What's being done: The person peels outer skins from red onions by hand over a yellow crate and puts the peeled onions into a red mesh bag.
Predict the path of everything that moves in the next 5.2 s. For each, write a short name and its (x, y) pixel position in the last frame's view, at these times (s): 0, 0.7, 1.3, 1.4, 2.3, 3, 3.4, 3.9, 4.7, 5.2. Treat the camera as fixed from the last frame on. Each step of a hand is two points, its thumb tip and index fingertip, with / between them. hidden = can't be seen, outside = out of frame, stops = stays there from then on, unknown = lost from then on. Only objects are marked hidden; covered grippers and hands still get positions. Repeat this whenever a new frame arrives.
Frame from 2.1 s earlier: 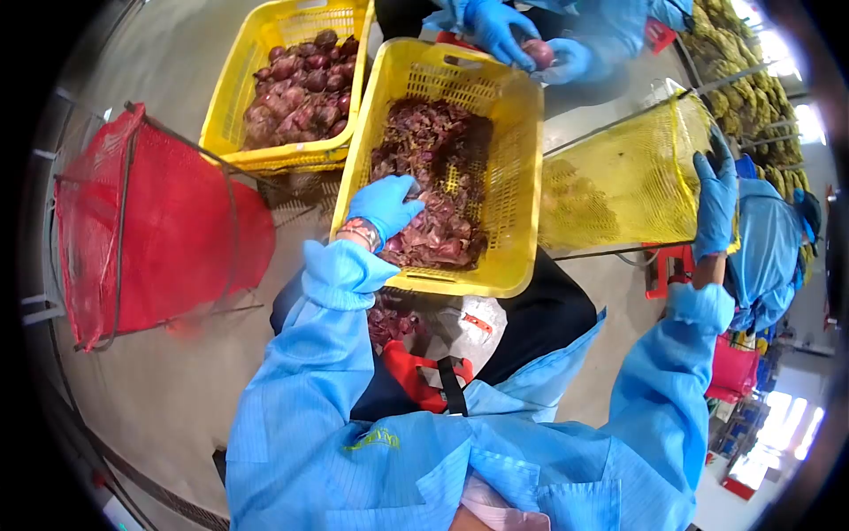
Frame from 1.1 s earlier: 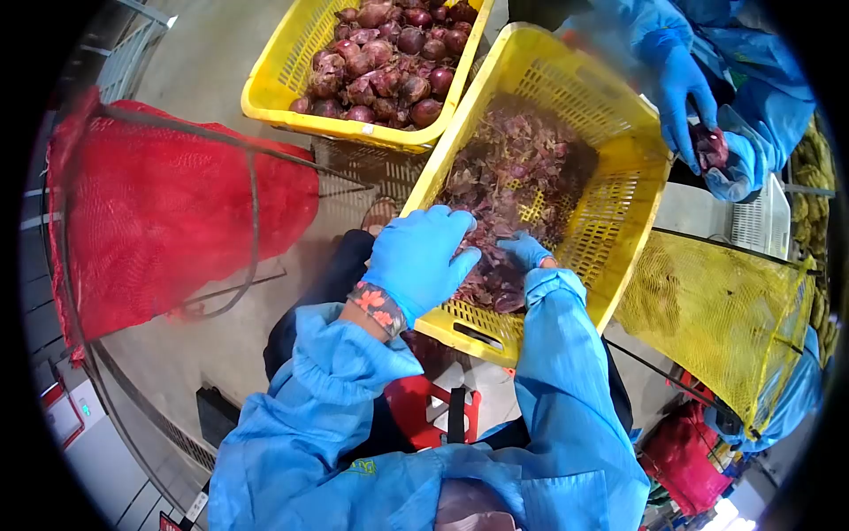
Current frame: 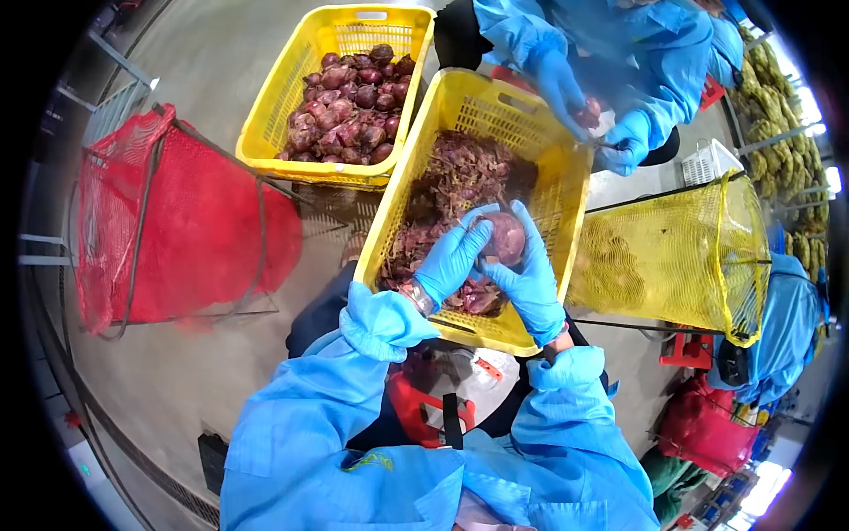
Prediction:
left hand: (489, 224)/(499, 208) (500, 253)/(503, 210) (493, 259)/(503, 205) (496, 253)/(497, 204) (498, 235)/(510, 204) (499, 262)/(502, 200) (499, 257)/(499, 208) (481, 235)/(499, 203) (495, 255)/(498, 208) (484, 254)/(490, 212)
right hand: (488, 264)/(517, 206) (512, 258)/(522, 209) (493, 267)/(514, 209) (496, 263)/(523, 203) (501, 272)/(538, 204) (513, 259)/(522, 247) (507, 267)/(515, 255) (553, 234)/(544, 224) (490, 276)/(513, 209) (473, 275)/(506, 209)

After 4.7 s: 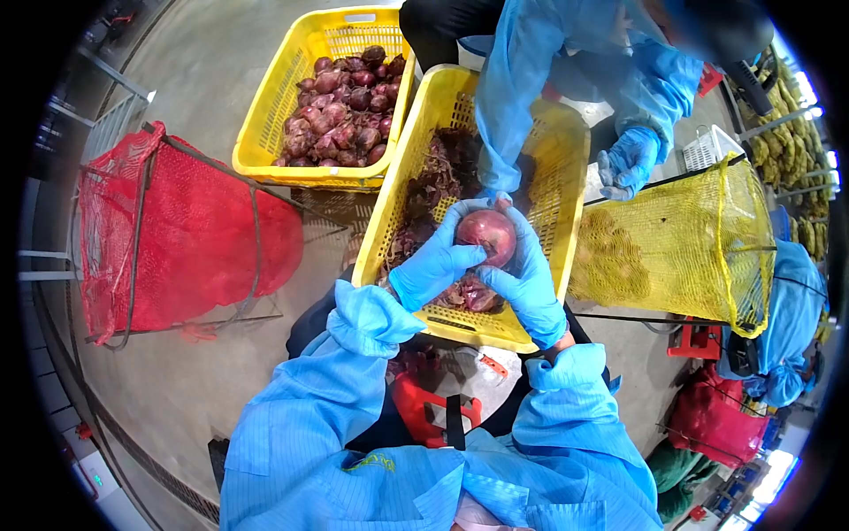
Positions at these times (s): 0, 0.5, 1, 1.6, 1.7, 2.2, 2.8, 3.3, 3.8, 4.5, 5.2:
round red onion: (486, 238) (477, 239) (462, 229) hidden hidden hidden hidden hidden hidden hidden hidden
red onion with loose, ragged skin: hidden hidden hidden hidden hidden hidden (486, 222) (488, 236) (479, 222) (462, 213) (369, 168)
left hand: (483, 253)/(487, 205) (474, 251)/(480, 209) (446, 219)/(463, 204) (368, 170)/(382, 156) (368, 169)/(381, 155) (374, 174)/(393, 165) (467, 245)/(456, 204) (488, 257)/(484, 201) (458, 221)/(465, 201) (451, 217)/(455, 191) (342, 161)/(350, 159)
right hand: (480, 273)/(502, 205) (464, 273)/(494, 205) (465, 273)/(494, 201) (510, 227)/(509, 211) (485, 240)/(483, 230) (458, 264)/(459, 240) (500, 223)/(497, 187) (511, 233)/(503, 208) (478, 254)/(502, 204) (473, 244)/(491, 197) (467, 249)/(471, 206)

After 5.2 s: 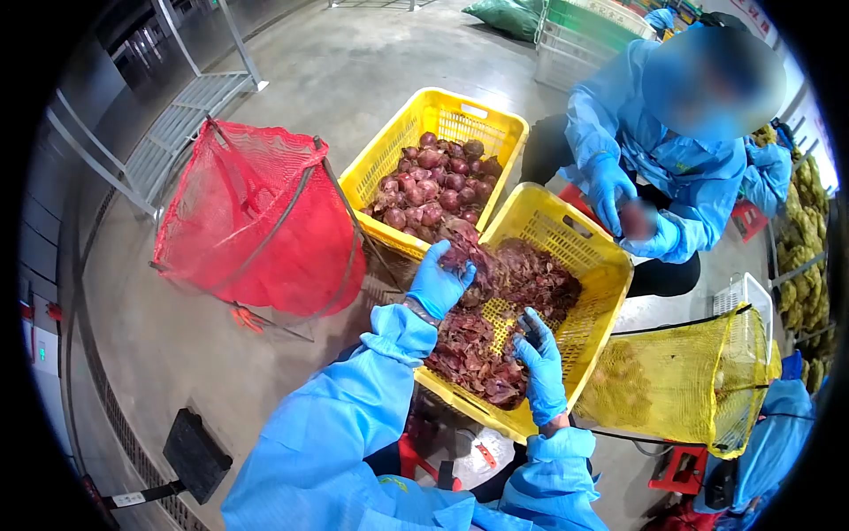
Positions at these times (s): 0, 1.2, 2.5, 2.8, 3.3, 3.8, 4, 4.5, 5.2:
red onion with loose, ragged skin: (463, 256) (494, 260) (526, 339) (525, 333) (537, 333) (533, 337) stops
left hand: (444, 242)/(451, 244) (490, 270)/(489, 247) (529, 347)/(527, 317) (528, 349)/(529, 308) (529, 343)/(534, 307) (529, 344)/(534, 306) (530, 346)/(531, 306) (525, 348)/(528, 307) (494, 281)/(479, 238)
right hand: (518, 342)/(530, 312) (514, 348)/(525, 316) (549, 334)/(525, 322) (549, 330)/(528, 321) (564, 330)/(543, 318) stops

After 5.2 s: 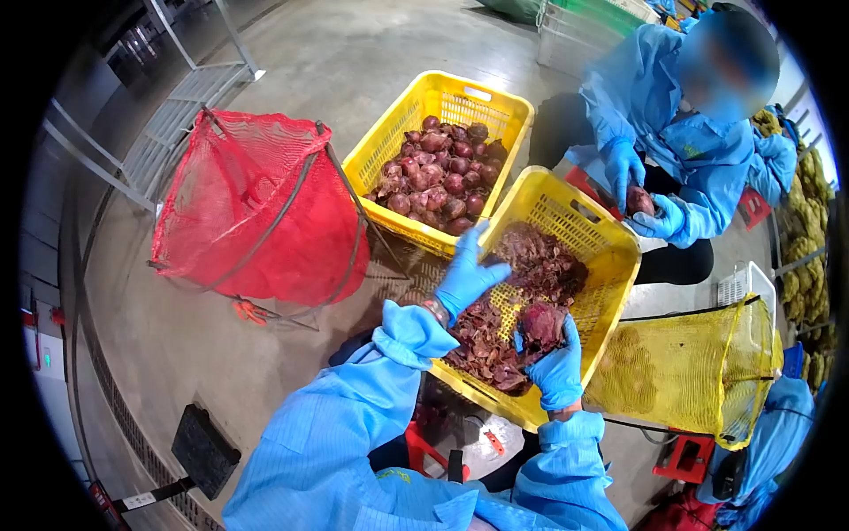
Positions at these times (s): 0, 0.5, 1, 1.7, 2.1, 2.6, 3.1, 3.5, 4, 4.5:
red onion with loose, ragged skin: (543, 325) (540, 324) (540, 326) (539, 326) (539, 326) (523, 292) (518, 284) (495, 268) hidden hidden
left hand: (504, 268)/(489, 224) (535, 348)/(545, 287) (532, 347)/(544, 293) (531, 348)/(543, 294) (533, 352)/(541, 287) (523, 307)/(524, 270) (516, 294)/(519, 261) (489, 268)/(496, 249) (471, 244)/(475, 227) (462, 236)/(470, 222)
right hand: (570, 317)/(549, 306) (568, 318)/(546, 304) (564, 318)/(540, 304) (563, 317)/(539, 305) (563, 317)/(537, 304) (572, 318)/(542, 305) (588, 318)/(561, 297) (589, 317)/(561, 298) (589, 323)/(575, 303) (524, 343)/(529, 337)

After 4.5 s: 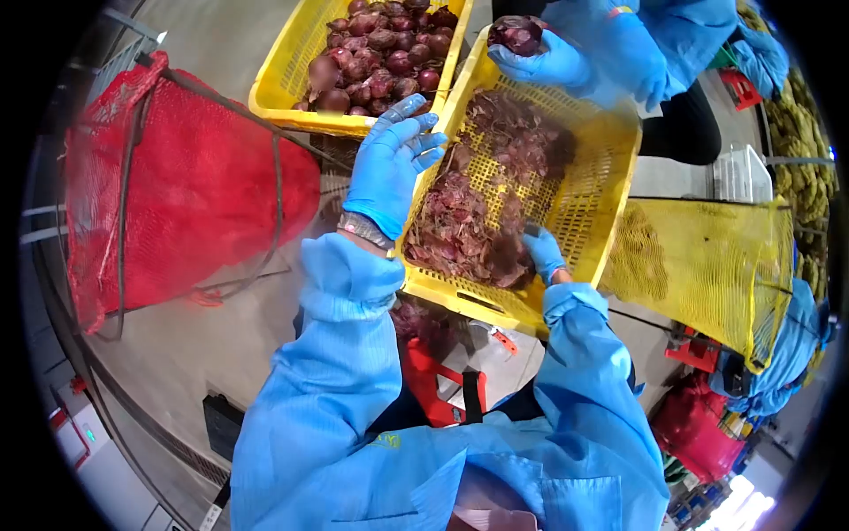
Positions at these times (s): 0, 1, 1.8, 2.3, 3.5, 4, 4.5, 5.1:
left hand: (412, 121)/(420, 101) (459, 152)/(470, 138) (563, 261)/(558, 212) (568, 269)/(572, 195) (573, 241)/(563, 186) (545, 208)/(552, 192) (568, 237)/(570, 195) (555, 247)/(560, 197)
right hand: (520, 235)/(524, 226) (481, 247)/(493, 242) (566, 256)/(582, 206) (622, 228)/(624, 205) (585, 241)/(578, 202) (584, 231)/(566, 204) (599, 229)/(577, 203) (583, 239)/(573, 204)

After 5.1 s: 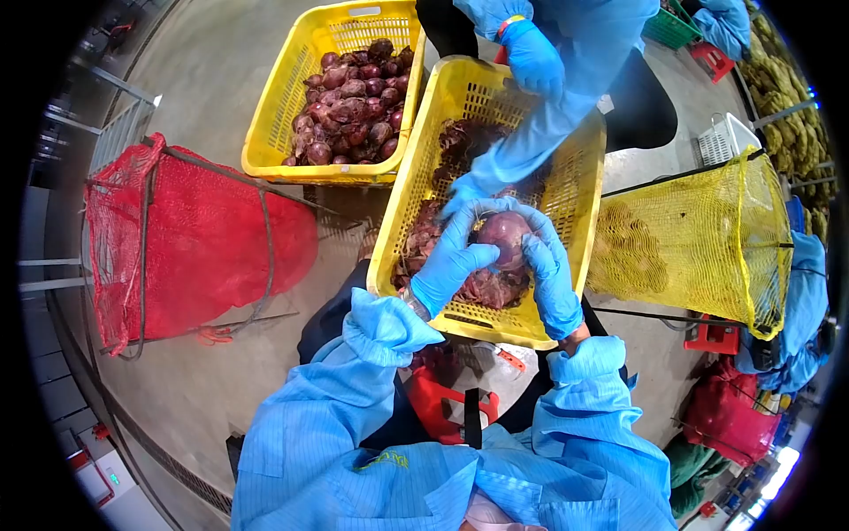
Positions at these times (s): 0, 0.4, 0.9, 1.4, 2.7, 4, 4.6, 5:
large red onion with pale skin: (504, 239) (506, 240) (510, 244) (498, 244) (498, 252) (492, 227) (501, 243) (530, 230)
left hand: (498, 251)/(502, 205) (504, 244)/(508, 208) (505, 247)/(507, 213) (478, 224)/(501, 214) (501, 256)/(502, 216) (472, 215)/(495, 203) (475, 219)/(496, 216) (490, 236)/(501, 224)
right hand: (527, 239)/(516, 209) (527, 238)/(515, 209) (534, 233)/(518, 212) (519, 238)/(510, 217) (510, 265)/(514, 235) (524, 238)/(518, 225) (493, 275)/(509, 202) (552, 228)/(529, 208)

